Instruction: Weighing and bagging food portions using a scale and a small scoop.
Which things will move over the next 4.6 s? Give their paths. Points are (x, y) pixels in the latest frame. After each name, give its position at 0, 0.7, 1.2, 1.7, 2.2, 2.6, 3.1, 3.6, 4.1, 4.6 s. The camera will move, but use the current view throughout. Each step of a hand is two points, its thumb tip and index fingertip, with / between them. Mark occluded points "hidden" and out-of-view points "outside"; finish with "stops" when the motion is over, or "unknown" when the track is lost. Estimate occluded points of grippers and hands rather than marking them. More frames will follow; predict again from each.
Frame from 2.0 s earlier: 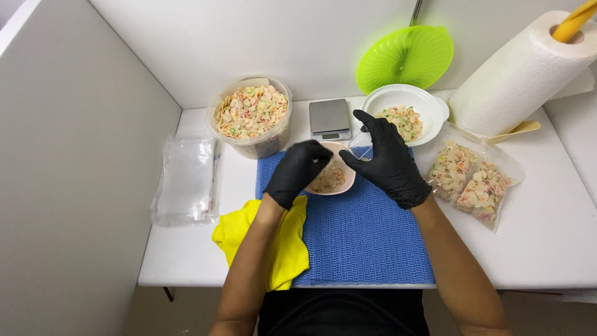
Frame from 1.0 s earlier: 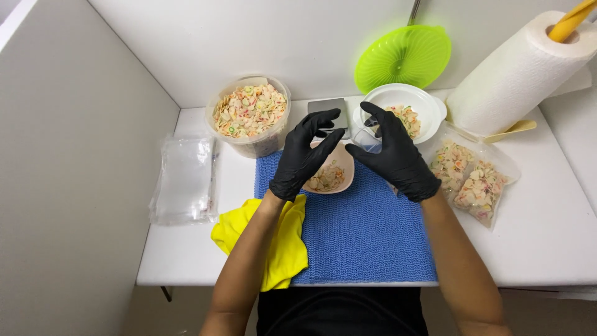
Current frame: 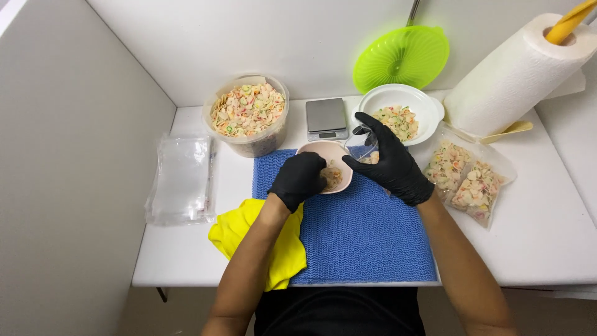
left hand: (324, 180)/(324, 166) (333, 132)/(332, 123) (339, 176)/(339, 162) (321, 151)/(325, 148) (322, 136)/(331, 121) (334, 177)/(335, 169) (325, 163)/(326, 161) (321, 135)/(331, 120) (320, 165)/(324, 159) (315, 138)/(328, 123)

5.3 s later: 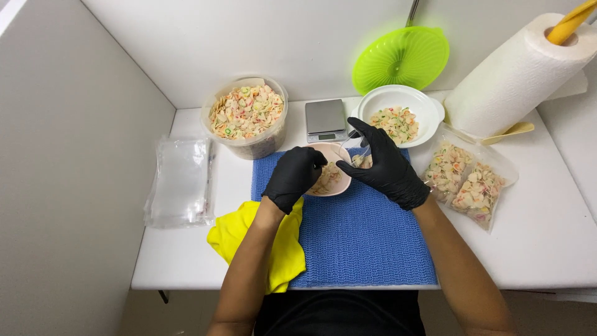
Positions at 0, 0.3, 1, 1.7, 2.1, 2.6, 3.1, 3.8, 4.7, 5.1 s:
left hand: (319, 168)/(324, 162) (322, 135)/(319, 129) (325, 173)/(327, 166) (319, 146)/(332, 120) (324, 171)/(326, 162) (339, 136)/(344, 124) (326, 186)/(327, 166) (333, 131)/(338, 113) (319, 132)/(321, 128) (322, 180)/(325, 161)

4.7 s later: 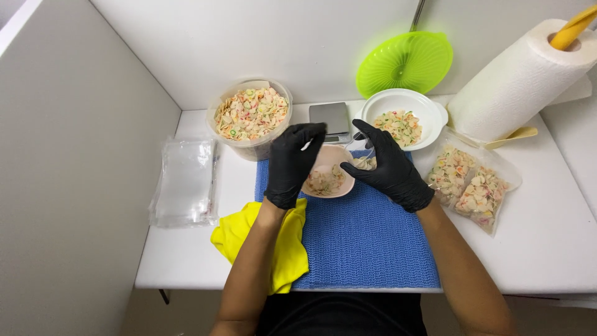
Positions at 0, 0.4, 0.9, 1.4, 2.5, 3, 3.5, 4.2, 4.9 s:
left hand: (323, 134)/(326, 130) (325, 182)/(329, 163) (321, 164)/(327, 157) (329, 138)/(336, 124) (340, 141)/(348, 125) (334, 182)/(337, 172) (337, 180)/(335, 172) (334, 143)/(341, 120) (324, 171)/(329, 163)

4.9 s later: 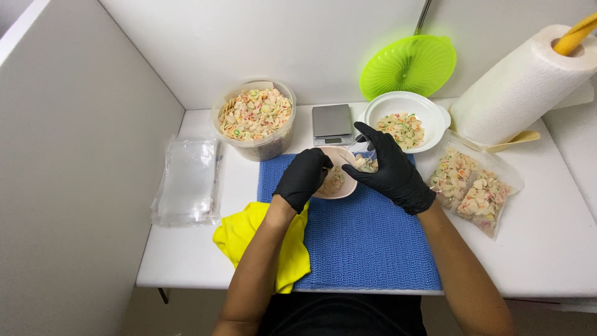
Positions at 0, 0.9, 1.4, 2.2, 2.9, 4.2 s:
clear plastic bag with snack pieces: (367, 162) (367, 162) (365, 163) (397, 157) (387, 161) (370, 157)
left hand: (326, 172)/(331, 164) (329, 152)/(329, 139) (328, 175)/(336, 173) (364, 161)/(347, 112) (381, 194)/(376, 152) (335, 182)/(337, 172)
right hand: (344, 173)/(357, 124) (345, 172)/(357, 123) (344, 171)/(356, 123) (378, 149)/(390, 115) (427, 121)/(409, 86) (346, 163)/(359, 120)

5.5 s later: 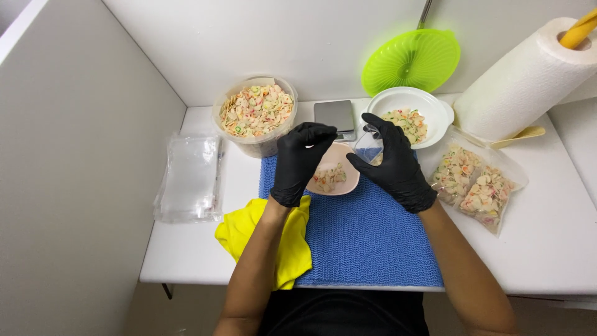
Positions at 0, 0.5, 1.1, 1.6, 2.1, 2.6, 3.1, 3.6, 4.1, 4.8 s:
left hand: (340, 137)/(336, 130) (343, 163)/(343, 150) (333, 156)/(334, 148) (332, 144)/(332, 123) (326, 166)/(331, 161) (325, 159)/(328, 144) (358, 139)/(355, 126) (344, 178)/(342, 170) (341, 182)/(339, 176) (331, 144)/(333, 125)

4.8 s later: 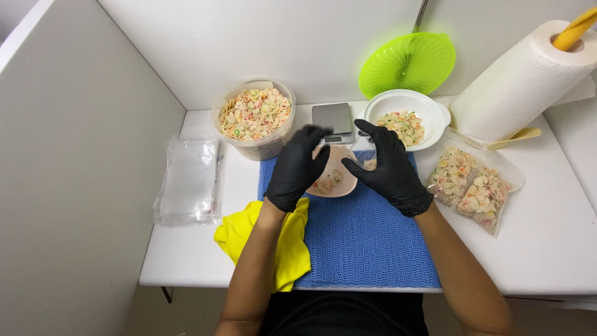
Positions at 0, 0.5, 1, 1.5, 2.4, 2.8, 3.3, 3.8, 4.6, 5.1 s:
small pink bowl: (330, 171) (330, 171) (330, 171) (330, 171) (330, 171) (330, 162) (326, 149) (331, 100) (400, 86) (368, 94)
clear plastic bag with snack pieces: (368, 158) (366, 158) (366, 160) (367, 159) (368, 159) (383, 152) (386, 151) (374, 150) (384, 146) (394, 142)
left hand: (329, 146)/(330, 128) (330, 179)/(332, 173) (349, 149)/(354, 140) (342, 183)/(339, 171) (310, 164)/(300, 154) (315, 148)/(303, 143) (306, 123)/(310, 128) (294, 89)/(298, 74) (397, 105)/(398, 68) (327, 101)/(329, 70)
right hand: (341, 163)/(360, 120) (337, 164)/(359, 123) (338, 167)/(354, 122) (341, 166)/(357, 121) (342, 167)/(354, 121) (366, 148)/(392, 101) (367, 144)/(396, 99) (351, 143)/(386, 105) (362, 137)/(399, 107) (370, 136)/(414, 97)

